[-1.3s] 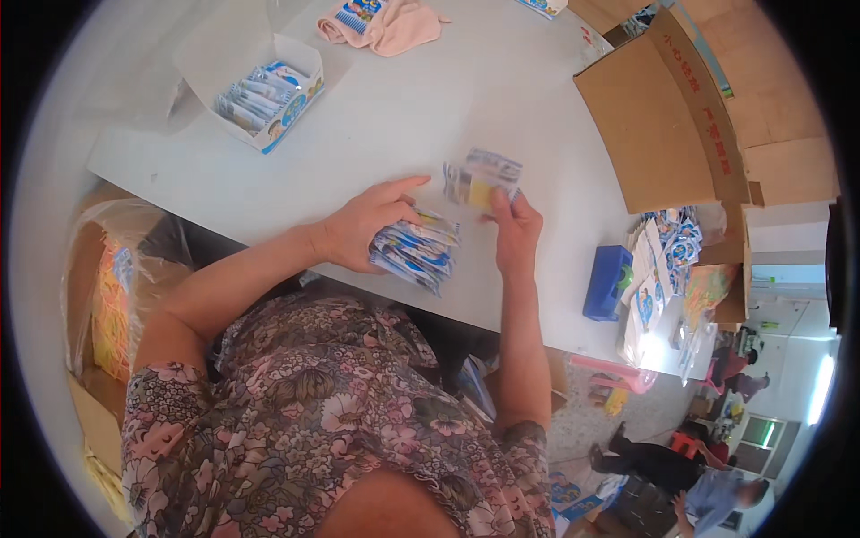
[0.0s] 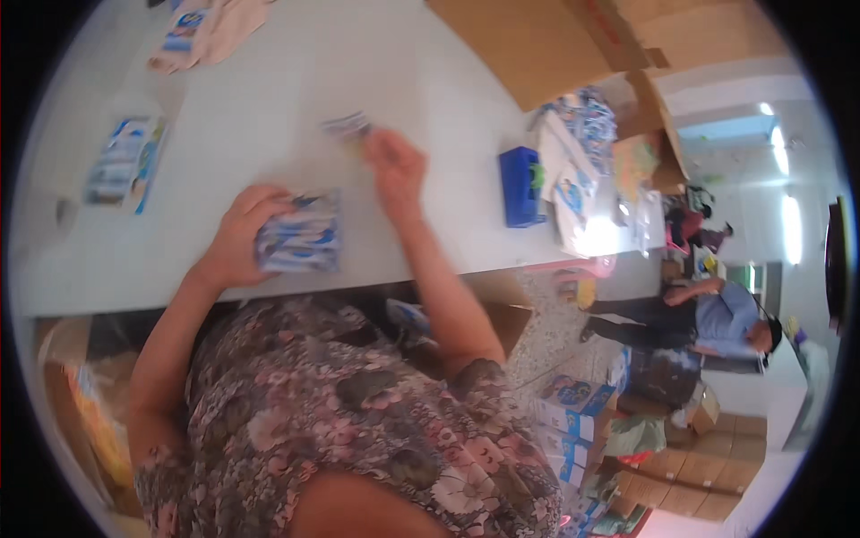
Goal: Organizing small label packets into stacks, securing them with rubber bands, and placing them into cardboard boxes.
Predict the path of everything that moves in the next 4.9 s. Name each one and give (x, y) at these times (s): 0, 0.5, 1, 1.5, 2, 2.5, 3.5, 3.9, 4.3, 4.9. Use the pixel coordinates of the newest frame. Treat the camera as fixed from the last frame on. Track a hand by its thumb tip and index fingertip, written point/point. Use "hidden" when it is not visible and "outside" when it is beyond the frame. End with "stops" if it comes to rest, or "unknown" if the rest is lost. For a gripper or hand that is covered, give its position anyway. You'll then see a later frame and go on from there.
stack of blue and white packets: (300, 233) (288, 219) (321, 184) (249, 156) (147, 167) (141, 158) (154, 164) (158, 171) (143, 176) (137, 185)
white and blue display box: (125, 161) (125, 161) (125, 161) (137, 158) (156, 175) (160, 160) (163, 166) (160, 174) (148, 177) (145, 177)
single blue and white packet: (349, 132) (415, 130) (415, 130) (415, 130) (415, 130) (415, 130) (415, 130) (410, 125) (315, 98) hidden
left hand: (283, 261)/(287, 210) (292, 255)/(276, 175) (328, 245)/(288, 154) (161, 191)/(86, 182) (187, 208)/(105, 185) (185, 209)/(125, 163) (199, 211)/(175, 150) (209, 212)/(190, 152) (184, 187)/(168, 136) (167, 198)/(159, 161)
right hand: (366, 145)/(363, 142) (310, 251)/(303, 170) (305, 236)/(321, 160) (248, 195)/(254, 124) (152, 183)/(160, 135) (163, 129)/(177, 103) (201, 119)/(206, 119) (402, 139)/(418, 108) (337, 107)/(338, 109) (179, 125)/(184, 97)

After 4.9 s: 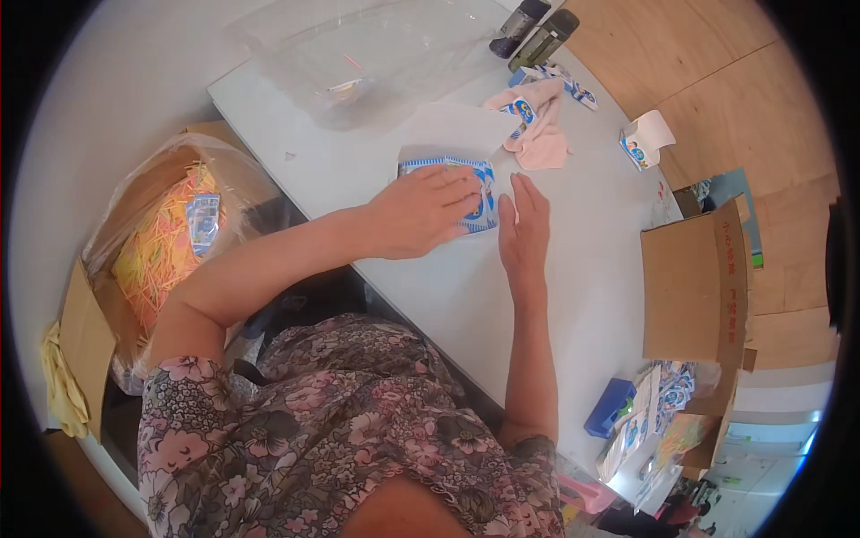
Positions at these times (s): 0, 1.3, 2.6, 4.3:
white and blue display box: (447, 192) (443, 204) (442, 214) (449, 210)
left hand: (457, 229)/(473, 200) (437, 285)/(491, 232) (415, 252)/(438, 209) (404, 243)/(436, 228)
right hand: (500, 195)/(511, 178) (532, 142)/(496, 137) (454, 257)/(451, 204) (465, 253)/(468, 229)

